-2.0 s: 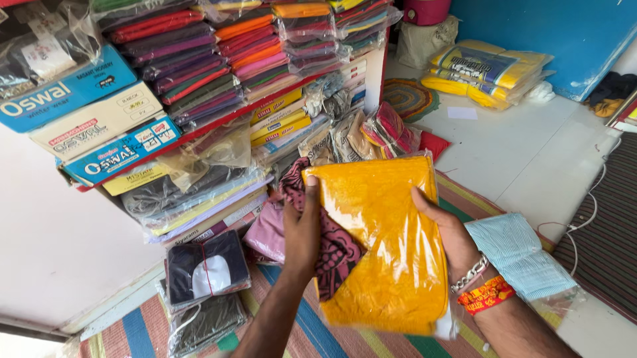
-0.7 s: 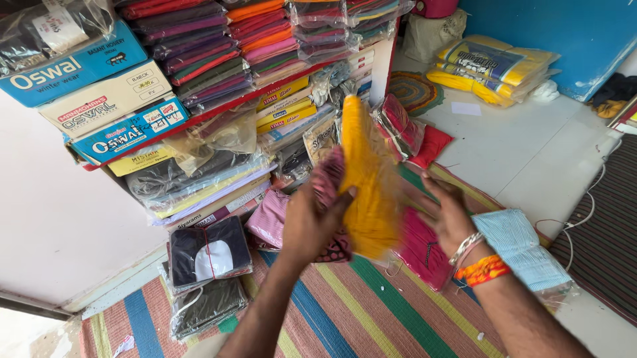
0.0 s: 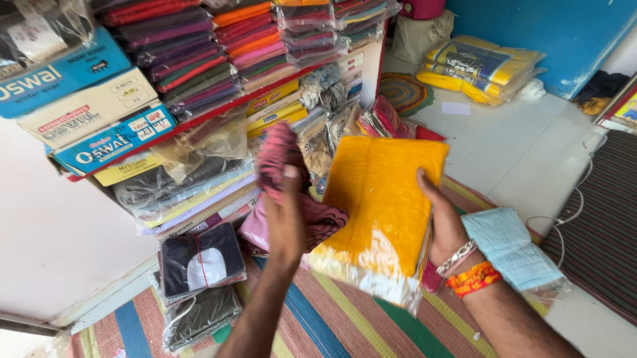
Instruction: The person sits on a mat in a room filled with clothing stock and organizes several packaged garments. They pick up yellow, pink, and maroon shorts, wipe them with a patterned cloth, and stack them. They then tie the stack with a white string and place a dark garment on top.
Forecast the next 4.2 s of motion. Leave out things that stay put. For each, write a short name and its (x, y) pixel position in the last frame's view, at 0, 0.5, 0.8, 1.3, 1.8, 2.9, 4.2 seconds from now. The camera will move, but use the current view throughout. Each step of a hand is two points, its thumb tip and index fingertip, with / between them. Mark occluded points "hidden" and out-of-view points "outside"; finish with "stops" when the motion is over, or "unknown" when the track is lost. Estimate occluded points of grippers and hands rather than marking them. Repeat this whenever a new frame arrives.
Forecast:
yellow shorts in plastic packet: (380, 217) (375, 230) (365, 239) (357, 254) (363, 266) (361, 242) (375, 190)
pink and black patterned cloth: (287, 179) (332, 183) (299, 176) (308, 163) (329, 172) (265, 163) (286, 159)
left hand: (297, 177)/(296, 171) (373, 189)/(331, 153) (323, 169)/(311, 164) (321, 160)/(312, 166) (334, 168)/(323, 186) (284, 158)/(279, 143) (301, 186)/(299, 169)
right hand: (422, 174)/(397, 170) (396, 191)/(375, 189) (387, 201)/(363, 197) (371, 224)/(351, 218) (357, 235)/(346, 215) (380, 213)/(361, 204) (414, 180)/(389, 173)

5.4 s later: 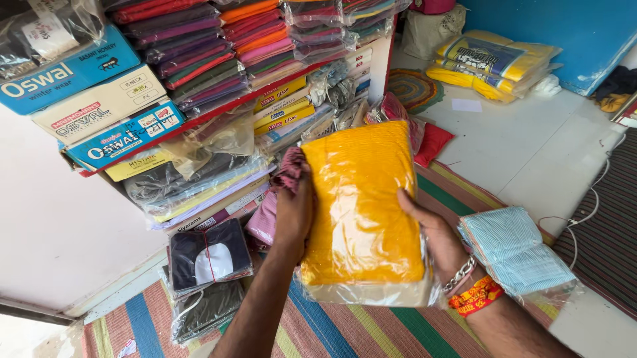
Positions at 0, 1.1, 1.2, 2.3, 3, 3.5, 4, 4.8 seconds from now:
yellow shorts in plastic packet: (363, 211) (369, 192) (367, 211) (374, 256) (395, 252) (388, 216) (407, 194) (351, 218)
pink and black patterned cloth: (290, 171) (299, 158) (325, 172) (349, 193) (357, 197) (297, 193) (329, 208) (271, 200)
left hand: (307, 172)/(314, 179) (314, 181)/(316, 175) (330, 193)/(330, 178) (359, 201)/(358, 208) (357, 211)/(345, 200) (276, 168)/(292, 165) (354, 217)/(355, 199) (236, 173)/(255, 183)
right hand: (400, 193)/(364, 199) (463, 166)/(458, 162) (442, 173)/(449, 157) (363, 248)/(367, 228) (379, 228)/(374, 219) (416, 183)/(402, 169) (436, 169)/(426, 161) (342, 204)/(351, 197)

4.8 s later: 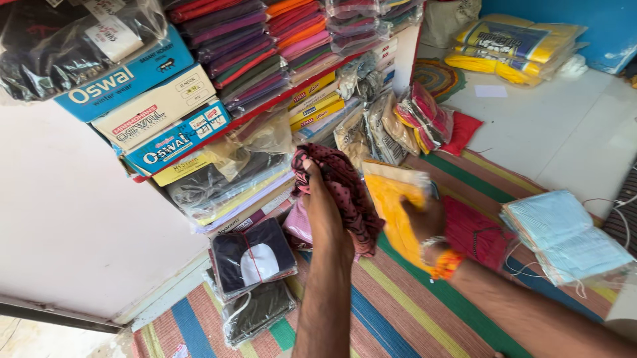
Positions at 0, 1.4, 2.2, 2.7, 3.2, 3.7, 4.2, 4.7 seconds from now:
yellow shorts in plastic packet: (400, 211) (325, 226) stops
bright pink shorts in plastic packet: (474, 235) (474, 235) (474, 235) (471, 216) (488, 215) (502, 190) (509, 181) (494, 174)
pink and black patterned cloth: (340, 194) (437, 221) (478, 293) (493, 286) (444, 263) (391, 245) (342, 199) (440, 193)
left hand: (308, 167)/(318, 178) (420, 186)/(412, 198) (469, 257)/(466, 257) (479, 248)/(475, 248) (441, 228)/(442, 222) (418, 200)/(388, 188) (296, 170)/(318, 160) (465, 187)/(453, 160)
right hand: (400, 196)/(409, 188) (506, 216)/(499, 198) (547, 213)/(550, 229) (525, 208)/(527, 212) (534, 201)/(544, 191) (536, 161)/(492, 156) (524, 156)/(489, 148) (491, 172)/(463, 168)

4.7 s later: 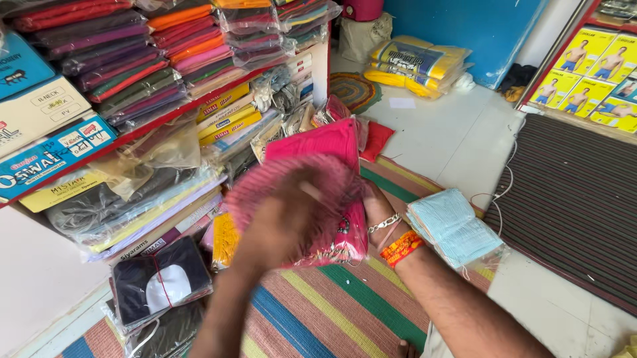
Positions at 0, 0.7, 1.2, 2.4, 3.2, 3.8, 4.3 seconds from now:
bright pink shorts in plastic packet: (323, 179) (318, 194) (319, 210) (317, 231) (319, 202) (337, 189) (334, 195)
pink and black patterned cloth: (294, 199) (305, 189) (293, 184) (267, 188) (245, 197) (275, 181) (230, 183)
left hand: (310, 192)/(306, 167) (320, 180)/(295, 150) (300, 169)/(273, 145) (259, 160)/(260, 180) (231, 162)/(236, 170) (282, 166)/(279, 164) (193, 164)/(204, 164)
right hand: (342, 176)/(324, 174) (343, 171)/(326, 170) (339, 180)/(320, 177) (326, 209)/(320, 208) (358, 164)/(341, 157) (373, 152)/(349, 151) (369, 152)/(348, 154)

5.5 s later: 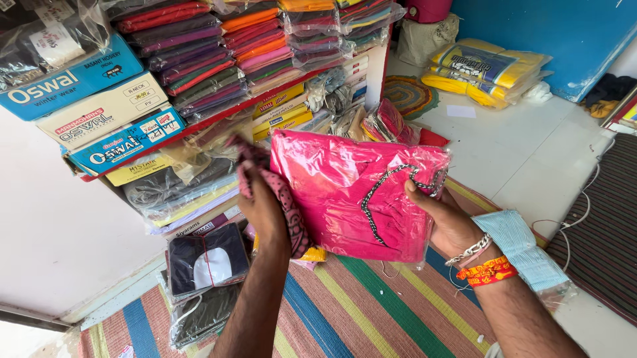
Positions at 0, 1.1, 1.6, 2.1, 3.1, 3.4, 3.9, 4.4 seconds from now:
bright pink shorts in plastic packet: (356, 197) (365, 255) (366, 254) (363, 213) (349, 196) (369, 226) (359, 241) (360, 277)
pink and black patterned cloth: (277, 197) (369, 205) (351, 207) (268, 203) (380, 215) (331, 191) (320, 188) (350, 204)
left hand: (244, 165)/(252, 160) (363, 215)/(358, 192) (350, 206)/(345, 190) (243, 170)/(265, 163) (385, 223)/(371, 177) (348, 180)/(321, 151) (321, 169)/(315, 172) (359, 198)/(348, 183)
right hand: (410, 187)/(393, 169) (359, 235)/(360, 205) (351, 237)/(349, 216) (417, 196)/(412, 179) (401, 186)/(377, 184) (392, 195)/(368, 190) (380, 211)/(366, 206) (361, 238)/(353, 215)

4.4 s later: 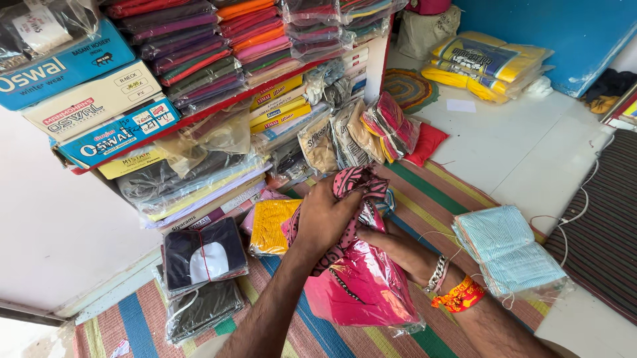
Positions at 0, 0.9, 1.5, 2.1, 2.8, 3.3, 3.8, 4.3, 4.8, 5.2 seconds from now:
bright pink shorts in plastic packet: (360, 273) (374, 264) (342, 192) (352, 204) (368, 186) (422, 196) (380, 196) (368, 191) (359, 237) (365, 217)
pink and black patterned cloth: (350, 199) (351, 205) (376, 226) (370, 214) (290, 168) (364, 226) (390, 230) (383, 218) (331, 163) (312, 168)
left hand: (360, 193)/(349, 177) (362, 195)/(360, 193) (412, 224)/(385, 175) (375, 220)/(350, 172) (319, 161)/(305, 156) (345, 192)/(343, 171) (426, 238)/(416, 199) (405, 230)/(378, 181) (328, 157)/(317, 152) (315, 162)/(319, 160)
right hand: (362, 234)/(353, 210) (359, 241)/(347, 223) (401, 201)/(377, 178) (407, 185)/(379, 175) (427, 170)/(415, 170) (440, 165)/(414, 166) (418, 171)/(375, 173) (403, 186)/(368, 181) (353, 211)/(337, 198) (383, 188)/(357, 185)

